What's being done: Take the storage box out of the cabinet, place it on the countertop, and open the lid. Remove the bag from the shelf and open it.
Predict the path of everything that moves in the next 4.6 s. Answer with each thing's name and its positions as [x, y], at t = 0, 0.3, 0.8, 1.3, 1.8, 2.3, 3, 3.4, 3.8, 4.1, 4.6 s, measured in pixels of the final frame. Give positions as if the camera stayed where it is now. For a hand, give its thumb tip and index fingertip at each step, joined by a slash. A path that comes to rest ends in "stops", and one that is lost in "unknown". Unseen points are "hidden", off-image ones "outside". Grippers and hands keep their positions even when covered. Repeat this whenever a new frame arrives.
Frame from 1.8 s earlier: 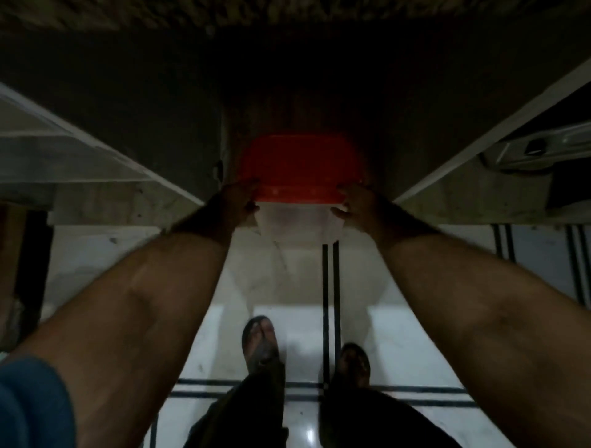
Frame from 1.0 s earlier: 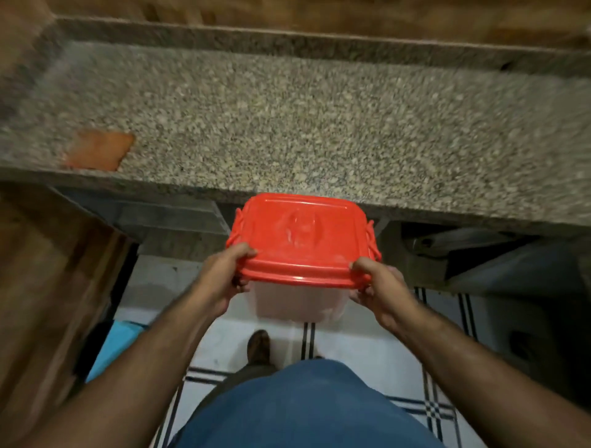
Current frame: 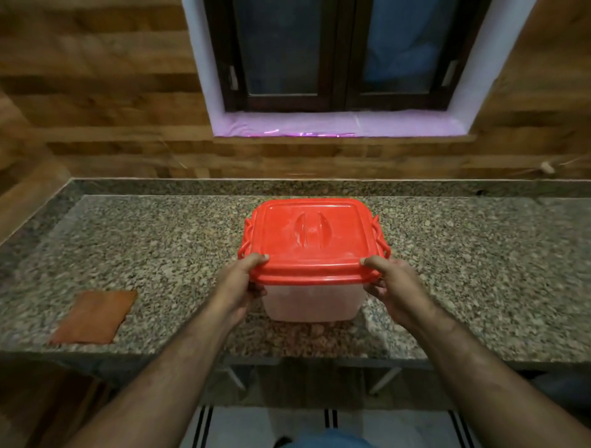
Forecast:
clear plastic storage box: [314, 294] [307, 286] [312, 290] [311, 299] [310, 253] stops
red plastic lid: [314, 237] [312, 236] [312, 236] [312, 236] [312, 243] [315, 223] [400, 181] [397, 257] [389, 270] stops
left hand: [268, 257]/[263, 259] [260, 241]/[258, 272] [249, 220]/[251, 247] [252, 243]/[267, 249] [274, 224]/[246, 208] [259, 203]/[242, 193] [350, 278]/[331, 275] [351, 278]/[331, 274] [361, 274]/[334, 273] [319, 216]/[302, 229] outside
right hand: [362, 262]/[365, 260] [382, 241]/[384, 265] [375, 222]/[376, 247] [369, 255]/[358, 267] [349, 235]/[370, 226] [359, 195]/[379, 177] [398, 198]/[400, 196] [383, 278]/[383, 274] [393, 207]/[396, 230] [328, 138]/[333, 156] outside

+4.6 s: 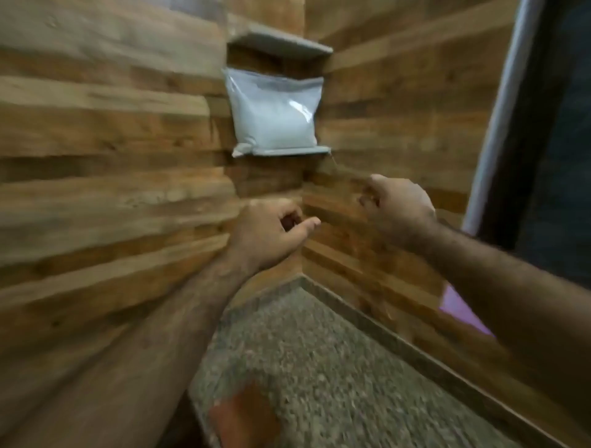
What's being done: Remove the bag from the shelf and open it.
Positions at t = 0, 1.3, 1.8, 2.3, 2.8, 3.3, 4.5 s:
white translucent zipper bag: [274, 113] [260, 103] [298, 214] outside outside outside outside
left hand: [316, 218]/[298, 229] [243, 48]/[244, 64] [285, 166]/[280, 185] [294, 431]/[286, 447] outside [281, 422]/[275, 435] outside
right hand: [359, 191]/[365, 196] [304, 68]/[302, 76] [349, 168]/[347, 182] [371, 385]/[362, 389] [355, 411]/[349, 402] outside [406, 353]/[405, 360]

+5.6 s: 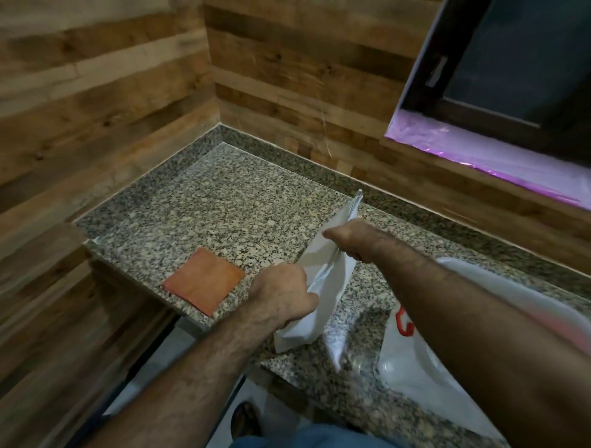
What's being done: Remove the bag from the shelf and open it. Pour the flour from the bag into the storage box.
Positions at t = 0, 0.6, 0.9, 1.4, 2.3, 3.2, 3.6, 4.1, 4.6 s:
white translucent zipper bag: [323, 277] [319, 262] [359, 216] [457, 165] [541, 217] [536, 245] [550, 263] [553, 275] [537, 273]
left hand: [314, 292]/[294, 293] [324, 307]/[311, 311] [357, 221]/[322, 238] [368, 49]/[392, 120] [409, 111]/[398, 105] [553, 62]/[549, 86] outside outside outside
right hand: [323, 235]/[341, 245] [331, 215]/[346, 232] [368, 143]/[387, 169] outside/[512, 53] outside outside/[590, 234] outside/[589, 260] outside outside/[584, 329]

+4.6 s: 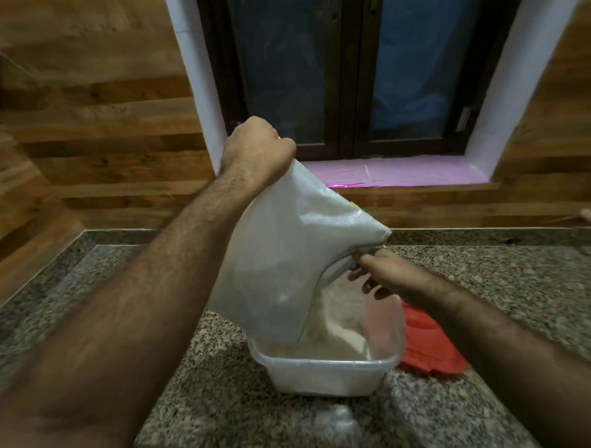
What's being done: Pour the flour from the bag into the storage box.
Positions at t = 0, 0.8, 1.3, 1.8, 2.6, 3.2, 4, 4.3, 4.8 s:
white translucent zipper bag: [286, 249] [298, 262] [289, 253] [289, 260] [310, 266] [315, 272] [310, 282] [313, 269] [319, 270]
left hand: [280, 139]/[280, 149] [310, 154]/[307, 165] [232, 201]/[222, 220] [210, 262]/[209, 280] [238, 221]/[226, 235] [246, 210]/[239, 221] [238, 208]/[237, 228] [223, 183]/[231, 200] [243, 216]/[247, 221]
right hand: [350, 248]/[351, 272] [310, 189]/[328, 216] [320, 184]/[315, 191] [330, 191]/[323, 196] [382, 227]/[370, 228] [355, 224]/[365, 207] [303, 240]/[303, 238] [321, 213]/[317, 221] [329, 209]/[330, 219]

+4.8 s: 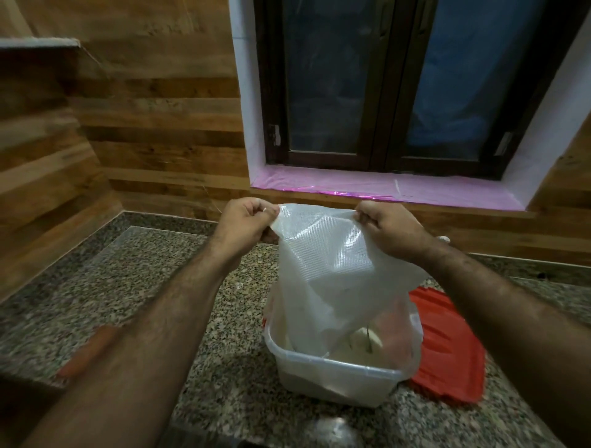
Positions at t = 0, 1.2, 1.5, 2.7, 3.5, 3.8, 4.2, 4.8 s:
white translucent zipper bag: [342, 272] [340, 280] [344, 281] [342, 280] [335, 280] [336, 284] [312, 273] [327, 282]
left hand: [276, 211]/[279, 217] [339, 262]/[311, 200] [337, 264]/[302, 207] [332, 253]/[294, 195] [347, 256]/[324, 189] [353, 258]/[330, 211] [323, 227]/[284, 227] [342, 211]/[325, 221]
right hand: [358, 214]/[358, 224] [356, 219]/[353, 226] [354, 218]/[350, 225] [347, 216]/[344, 224] [340, 210]/[336, 217] [328, 208]/[339, 218] [366, 238]/[377, 217] [363, 184]/[361, 205]

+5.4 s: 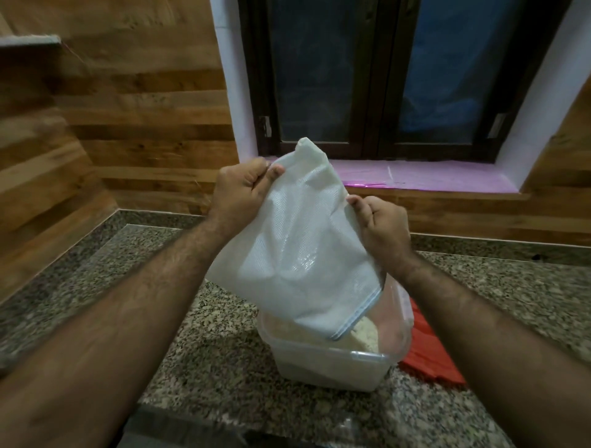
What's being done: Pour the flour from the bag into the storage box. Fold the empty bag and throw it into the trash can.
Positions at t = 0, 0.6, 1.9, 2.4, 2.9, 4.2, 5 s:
white translucent zipper bag: [300, 245] [276, 244] [216, 212] [170, 230] [153, 264] [178, 318] [182, 325]
left hand: [280, 166]/[277, 180] [237, 170]/[235, 193] [131, 186]/[167, 178] [66, 248]/[104, 231] [84, 268]/[95, 268] [184, 336]/[185, 289] [181, 319]/[189, 289]
right hand: [352, 194]/[359, 222] [342, 230]/[341, 221] [313, 209]/[288, 231] [242, 259]/[245, 234] [215, 248]/[214, 244] [172, 331]/[197, 312] [186, 339]/[205, 320]

